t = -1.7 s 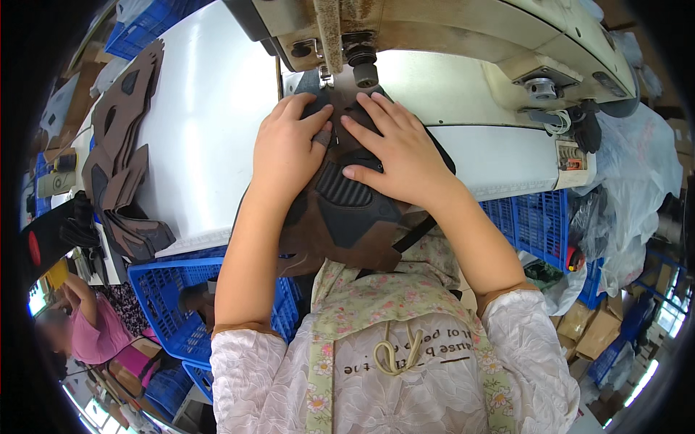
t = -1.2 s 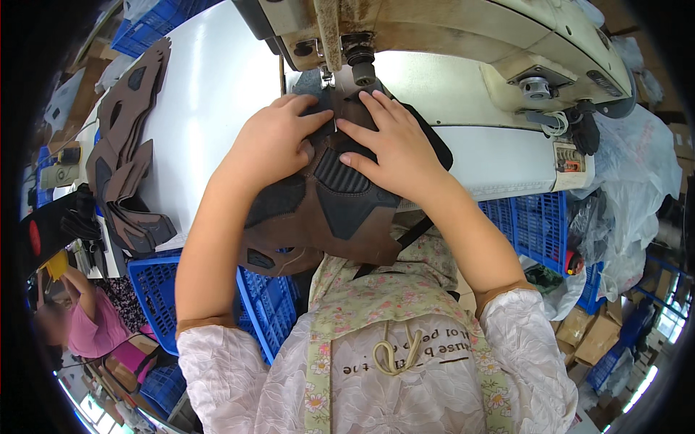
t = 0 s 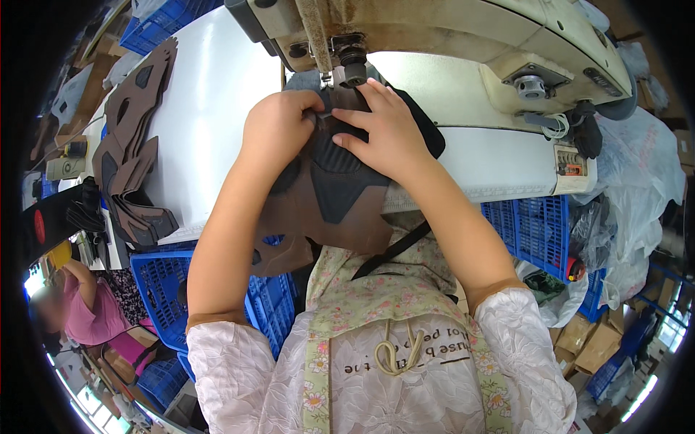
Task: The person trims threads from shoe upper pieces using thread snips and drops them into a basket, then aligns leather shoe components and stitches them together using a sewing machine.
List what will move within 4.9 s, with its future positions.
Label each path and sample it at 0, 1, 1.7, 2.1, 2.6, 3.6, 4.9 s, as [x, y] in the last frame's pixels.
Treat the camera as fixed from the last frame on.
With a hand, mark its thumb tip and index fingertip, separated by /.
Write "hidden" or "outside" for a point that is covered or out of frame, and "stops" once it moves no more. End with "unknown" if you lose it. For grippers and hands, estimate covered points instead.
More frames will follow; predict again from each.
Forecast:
brown and black leather shoe upper: [329, 158] [327, 152] [331, 155] [340, 154] [341, 154] [331, 152] [322, 131]
left hand: [305, 120]/[314, 108] [303, 122]/[318, 107] [315, 116]/[325, 105] [321, 115]/[327, 108] [322, 116]/[328, 109] [304, 120]/[317, 105] [304, 93]/[313, 85]
right hand: [338, 140]/[337, 114] [334, 132]/[346, 103] [342, 126]/[351, 100] [344, 127]/[353, 98] [346, 127]/[353, 99] [340, 133]/[345, 107] [335, 113]/[338, 87]

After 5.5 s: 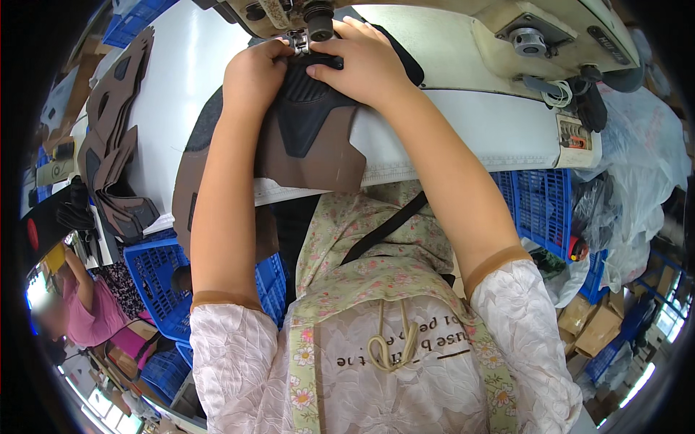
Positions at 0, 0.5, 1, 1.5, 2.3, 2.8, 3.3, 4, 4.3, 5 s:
brown and black leather shoe upper: [299, 91] [299, 89] [297, 92] [294, 88] [330, 91] [331, 88] [346, 85] [351, 84] stops
left hand: [281, 60]/[288, 50] [280, 60]/[288, 49] [276, 61]/[285, 48] [269, 65]/[275, 47] [290, 85]/[279, 67] [279, 83]/[278, 48] [268, 81]/[290, 57] [257, 84]/[292, 54] [258, 82]/[289, 53] [256, 78]/[290, 52]

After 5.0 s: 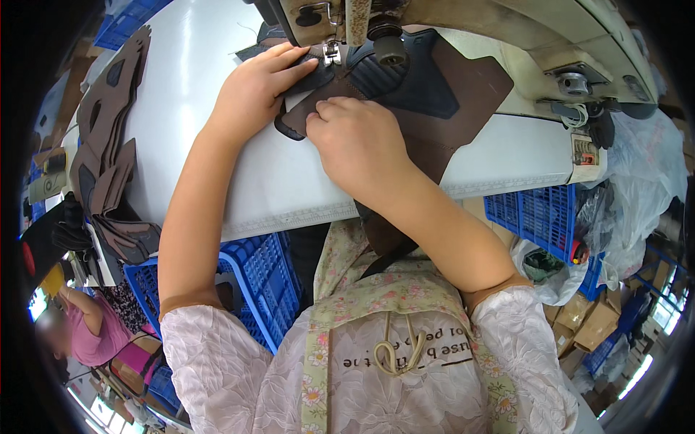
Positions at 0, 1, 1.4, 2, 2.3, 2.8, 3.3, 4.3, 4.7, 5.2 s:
brown and black leather shoe upper: [386, 100] [386, 98] [386, 97] [385, 95] [383, 88] [383, 87] [389, 89] [378, 103] [380, 104] [417, 93]
left hand: [273, 86]/[313, 59] [276, 87]/[315, 58] [275, 84]/[314, 57] [279, 74]/[315, 53] [278, 68]/[314, 45] [277, 69]/[315, 46] [275, 68]/[311, 47] [281, 69]/[317, 52] [278, 64]/[316, 42] [285, 70]/[316, 48]
right hand: [321, 138]/[322, 135] [324, 136]/[328, 139] [321, 134]/[324, 136] [323, 124]/[323, 123] [319, 116]/[318, 116] [317, 114]/[318, 110] [320, 116]/[315, 104] [364, 291]/[358, 275] [427, 248]/[409, 245] [517, 184]/[504, 161]

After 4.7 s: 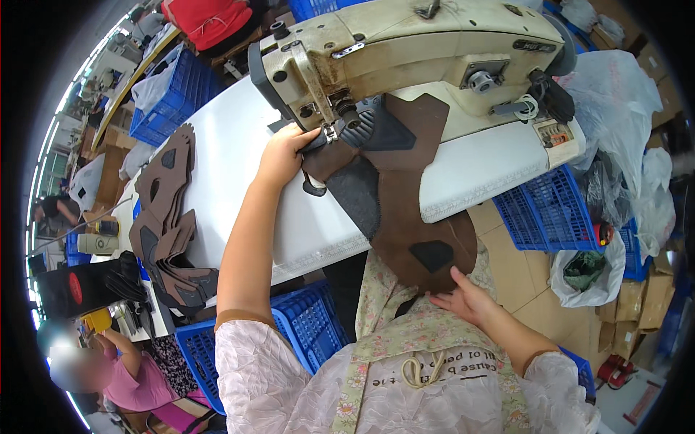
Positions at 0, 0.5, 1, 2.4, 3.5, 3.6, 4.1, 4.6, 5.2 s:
brown and black leather shoe upper: [375, 165] [387, 144] [385, 139] [379, 128] [377, 124] [379, 123] stops
left hand: [297, 151]/[319, 130] [302, 154]/[320, 134] [303, 162]/[304, 146] [314, 170]/[308, 148] [323, 170]/[322, 148] [320, 170]/[321, 148] [315, 182]/[330, 153] [316, 186]/[331, 156] [325, 175]/[328, 151]
right hand: [447, 273]/[434, 278] [454, 166]/[447, 160] [474, 168]/[468, 160] [385, 177]/[373, 144] [371, 156]/[366, 150] [365, 160]/[362, 152] [354, 163]/[348, 151] [364, 163]/[345, 156] [360, 160]/[346, 150]

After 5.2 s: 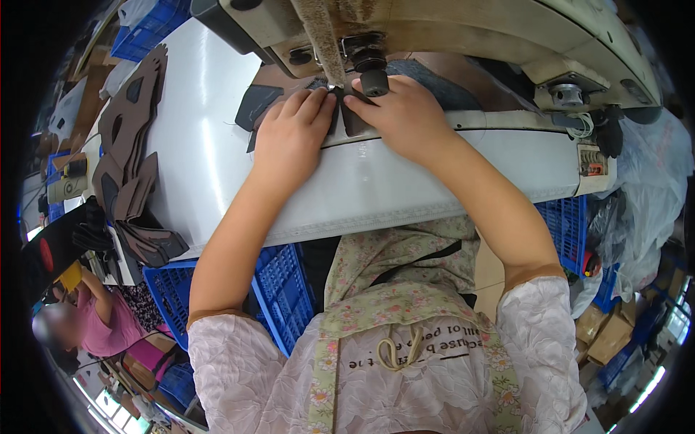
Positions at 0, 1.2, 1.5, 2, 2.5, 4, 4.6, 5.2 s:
brown and black leather shoe upper: [410, 74] [421, 79] [422, 78] [421, 73] [424, 72] [435, 67] stops
left hand: [319, 126]/[329, 96] [322, 126]/[334, 99] [312, 129]/[334, 101] [321, 125]/[336, 100] [305, 143]/[327, 115] [318, 110]/[326, 104] [314, 100]/[321, 92] [312, 102]/[321, 93]
right hand: [369, 116]/[353, 100] [374, 118]/[359, 102] [380, 122]/[360, 105] [386, 123]/[364, 108] [383, 118]/[362, 105] [365, 93]/[366, 86] [367, 82]/[364, 77] [365, 82]/[364, 76]

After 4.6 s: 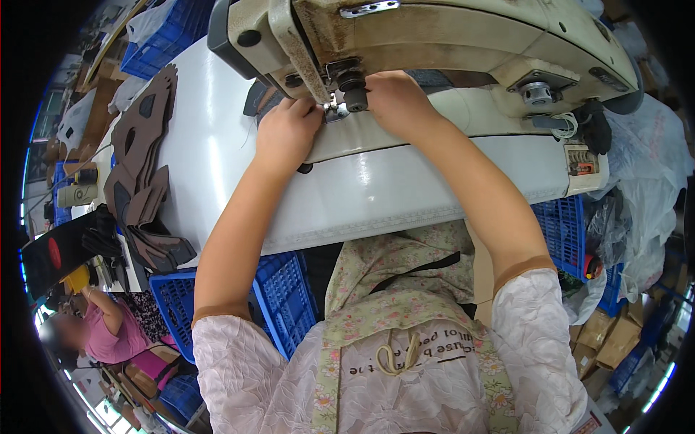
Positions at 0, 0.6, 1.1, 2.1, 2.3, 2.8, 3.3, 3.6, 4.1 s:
brown and black leather shoe upper: [418, 79] [420, 81] [422, 84] [420, 83] [422, 80] [401, 74] [398, 75] [401, 77] [383, 72]
dark gray sewing machine handwheel: [631, 98] [631, 98] [631, 98] [631, 98] [631, 98] [631, 98] [621, 85] stops
left hand: [310, 120]/[317, 112] [308, 121]/[316, 113] [310, 120]/[320, 111] [315, 118]/[317, 113] [315, 116]/[321, 111] [304, 117]/[315, 104] [303, 118]/[313, 106] [304, 119]/[314, 105] [292, 113]/[302, 92]
right hand: [357, 101]/[355, 96] [355, 101]/[354, 96] [354, 106]/[355, 100] [356, 105]/[353, 101] [363, 103]/[359, 100] [634, 118]/[630, 109] [630, 55]/[625, 64] [610, 32]/[611, 43] [587, 162]/[584, 152]

